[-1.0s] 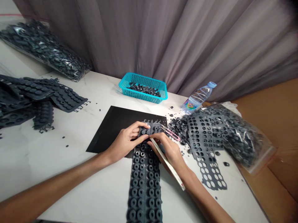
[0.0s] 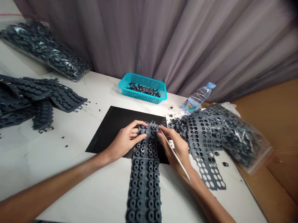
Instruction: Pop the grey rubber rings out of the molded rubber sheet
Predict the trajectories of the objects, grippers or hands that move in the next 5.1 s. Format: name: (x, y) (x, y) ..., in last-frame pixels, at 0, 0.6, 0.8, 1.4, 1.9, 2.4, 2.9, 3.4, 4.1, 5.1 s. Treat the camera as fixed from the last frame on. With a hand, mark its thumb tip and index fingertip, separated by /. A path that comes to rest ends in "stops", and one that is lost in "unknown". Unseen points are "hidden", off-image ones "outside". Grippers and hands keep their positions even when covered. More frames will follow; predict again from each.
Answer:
white pen-shaped tool: (175, 155) (167, 160) (165, 161) (172, 154) (168, 161) (166, 162) (164, 162) (178, 151) (170, 160) (167, 164)
left hand: (147, 135)/(147, 127) (147, 135)/(147, 126) (147, 136)/(147, 127) (147, 137)/(147, 127) (146, 135)/(146, 125) (148, 136)/(147, 136) (147, 136)/(146, 138) unknown
right hand: (160, 136)/(159, 128) (151, 142)/(150, 137) (150, 142)/(149, 134) (165, 131)/(165, 125) (152, 141)/(152, 136) (148, 143)/(148, 138) (148, 141)/(148, 133) (173, 127)/(173, 121) (153, 141)/(152, 136) (152, 139)/(150, 133)

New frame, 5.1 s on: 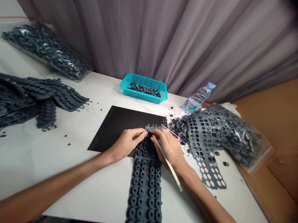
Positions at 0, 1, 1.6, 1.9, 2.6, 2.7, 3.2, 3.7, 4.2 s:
white pen-shaped tool: (167, 162) (168, 160) (171, 159) (185, 150) (167, 160) (166, 160) (166, 163) (187, 146) (171, 162)
left hand: (148, 133)/(144, 142) (148, 132)/(144, 141) (147, 132)/(142, 140) (146, 131)/(140, 139) (147, 132)/(144, 140) (147, 132)/(145, 141) (148, 133)/(145, 142) (146, 131)/(140, 139) (149, 135)/(151, 133)
right hand: (152, 138)/(151, 132) (151, 140)/(151, 133) (161, 133)/(159, 126) (169, 131)/(169, 123) (152, 140)/(151, 134) (151, 140)/(151, 133) (151, 139)/(150, 132) (175, 129)/(178, 122) (155, 142)/(154, 136)

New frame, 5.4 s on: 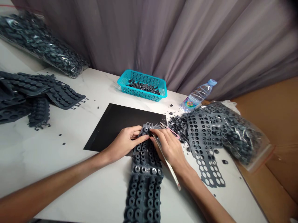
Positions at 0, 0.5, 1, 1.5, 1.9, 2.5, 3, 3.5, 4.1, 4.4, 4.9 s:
grey molded rubber ring sheet: (146, 170) (147, 169) (145, 161) (139, 132) (139, 124) (141, 120) stops
white pen-shaped tool: (166, 161) (189, 143) (186, 151) (182, 151) (183, 145) (178, 150) (180, 152) (180, 153) (181, 159) (179, 158) (185, 158)
small grey rubber ring: hidden hidden hidden (149, 162) (146, 149) (148, 144) (148, 144) (148, 145) (148, 145) hidden hidden
small grey rubber ring: hidden hidden hidden (143, 162) (141, 148) (143, 144) (143, 144) (143, 144) (143, 144) hidden hidden
left hand: (149, 137)/(148, 137) (149, 136)/(145, 138) (146, 126)/(146, 127) (147, 103)/(143, 104) (145, 99)/(140, 102) (146, 117)/(148, 114) (146, 147)/(148, 144) stops
right hand: (152, 138)/(151, 130) (180, 127)/(180, 124) (173, 133)/(168, 130) (170, 134)/(170, 123) (167, 131)/(166, 128) (160, 144)/(158, 142) (161, 149)/(159, 147) (159, 146)/(157, 148) (159, 150)/(155, 147) (158, 151)/(155, 149) (160, 145)/(159, 145)

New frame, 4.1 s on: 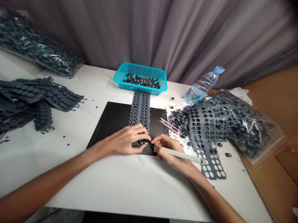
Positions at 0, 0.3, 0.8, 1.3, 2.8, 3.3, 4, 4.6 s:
white pen-shaped tool: (179, 155) (177, 154) (183, 154) (179, 154) (184, 149) (181, 151) (178, 150) (173, 155)
small grey rubber ring: (146, 142) hidden hidden hidden (145, 130) (147, 133) (134, 67) hidden
left hand: (144, 143)/(149, 141) (144, 144)/(148, 143) (144, 144)/(148, 143) (143, 143)/(147, 143) (145, 127)/(148, 128) (146, 129)/(150, 132) (133, 64)/(138, 67) (139, 146)/(142, 144)
right hand: (157, 146)/(153, 144) (157, 147)/(153, 146) (158, 142)/(157, 142) (155, 145)/(154, 145) (160, 137)/(160, 138) (161, 136)/(159, 137) (158, 133)/(157, 132) (152, 143)/(152, 145)

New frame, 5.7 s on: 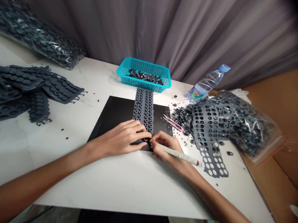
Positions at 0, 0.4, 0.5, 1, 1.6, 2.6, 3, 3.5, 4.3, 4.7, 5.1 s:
white pen-shaped tool: (176, 154) (176, 158) (178, 156) (177, 150) (177, 151) (180, 151) (178, 150) (177, 150) (188, 144) (185, 143) (182, 150)
small grey rubber ring: hidden hidden hidden (146, 140) (146, 139) (146, 140) (146, 140) (146, 140) (142, 128) (146, 134) (147, 132)
left hand: (145, 142)/(148, 138) (146, 138)/(147, 140) (147, 138)/(147, 140) (145, 142)/(148, 140) (143, 140)/(148, 140) (147, 142)/(148, 141) (145, 143)/(148, 141) (146, 143)/(149, 142) (143, 124)/(146, 126) (145, 128)/(150, 132) (146, 126)/(151, 130)
right hand: (154, 145)/(154, 145) (152, 144)/(154, 148) (153, 144)/(154, 147) (155, 146)/(155, 145) (154, 143)/(154, 145) (156, 144)/(156, 145) (156, 146)/(155, 144) (156, 146)/(155, 145) (163, 130)/(163, 132) (161, 130)/(162, 132) (162, 131)/(161, 131)

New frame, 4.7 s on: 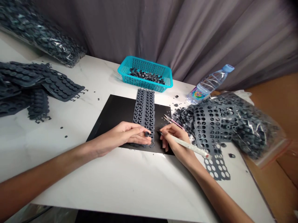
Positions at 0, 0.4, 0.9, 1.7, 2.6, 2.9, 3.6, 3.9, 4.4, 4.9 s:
white pen-shaped tool: (186, 144) (184, 151) (187, 147) (183, 149) (182, 150) (181, 154) (189, 143) (187, 144) (182, 146) (185, 144)
small grey rubber ring: (147, 134) (148, 132) (155, 74) hidden hidden hidden hidden hidden hidden hidden
small grey rubber ring: (152, 137) (152, 137) (152, 137) hidden (153, 139) (152, 136) (150, 131) (151, 131) hidden hidden
left hand: (146, 127)/(150, 132) (147, 126)/(152, 130) (156, 76)/(158, 75) (148, 138)/(154, 138) (150, 139)/(154, 137) (152, 137)/(155, 139) (153, 126)/(154, 132) (152, 124)/(153, 131) (167, 117)/(164, 116) (154, 102)/(157, 100)
right hand: (162, 131)/(163, 133) (163, 131)/(162, 132) (169, 128)/(168, 129) (163, 145)/(162, 141) (160, 143)/(162, 144) (160, 144)/(161, 146) (166, 129)/(167, 132) (165, 130)/(165, 133) (165, 130)/(162, 129) (168, 127)/(164, 126)

